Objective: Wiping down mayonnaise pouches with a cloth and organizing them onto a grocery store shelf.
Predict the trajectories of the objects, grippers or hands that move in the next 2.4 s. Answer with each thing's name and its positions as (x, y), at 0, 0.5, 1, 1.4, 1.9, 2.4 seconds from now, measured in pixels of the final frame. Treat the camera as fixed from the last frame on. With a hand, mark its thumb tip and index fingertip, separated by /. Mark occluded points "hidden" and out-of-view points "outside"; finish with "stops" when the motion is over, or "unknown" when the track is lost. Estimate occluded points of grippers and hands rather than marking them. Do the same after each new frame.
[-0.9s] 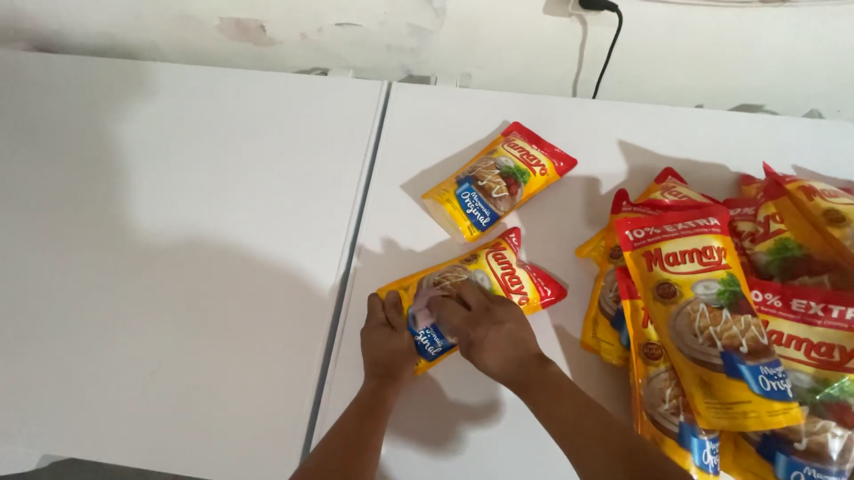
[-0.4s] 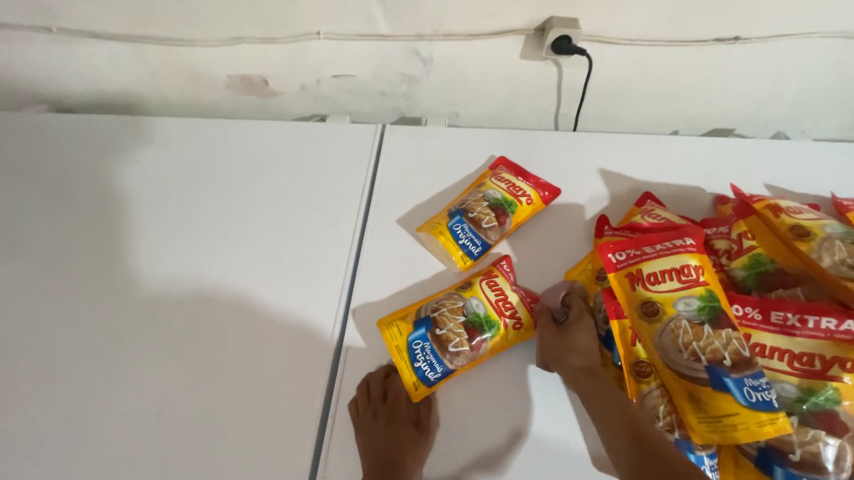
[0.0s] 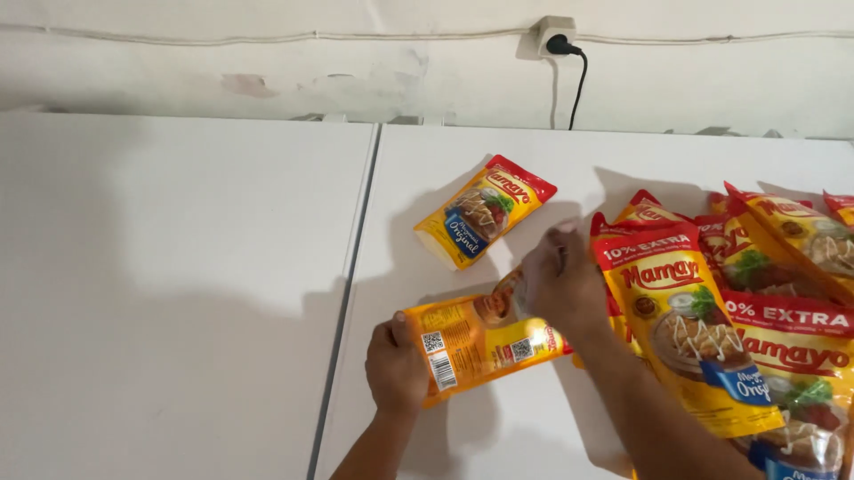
yellow Mamayo mayonnaise pouch: (486, 339) (481, 337) (478, 334) (496, 324) (540, 347) (664, 309)
small pale pink cloth: (531, 283) (540, 275) (548, 268) (515, 380) (580, 414) hidden
left hand: (402, 313)/(409, 329) (416, 332)/(431, 351) (412, 331)/(414, 342) (496, 361)/(493, 294) (509, 332)/(546, 338) (671, 331)/(651, 305)
right hand: (544, 250)/(554, 238) (550, 293)/(559, 282) (543, 302)/(550, 291) (534, 393)/(524, 375) (627, 276)/(550, 285) (716, 198)/(679, 213)

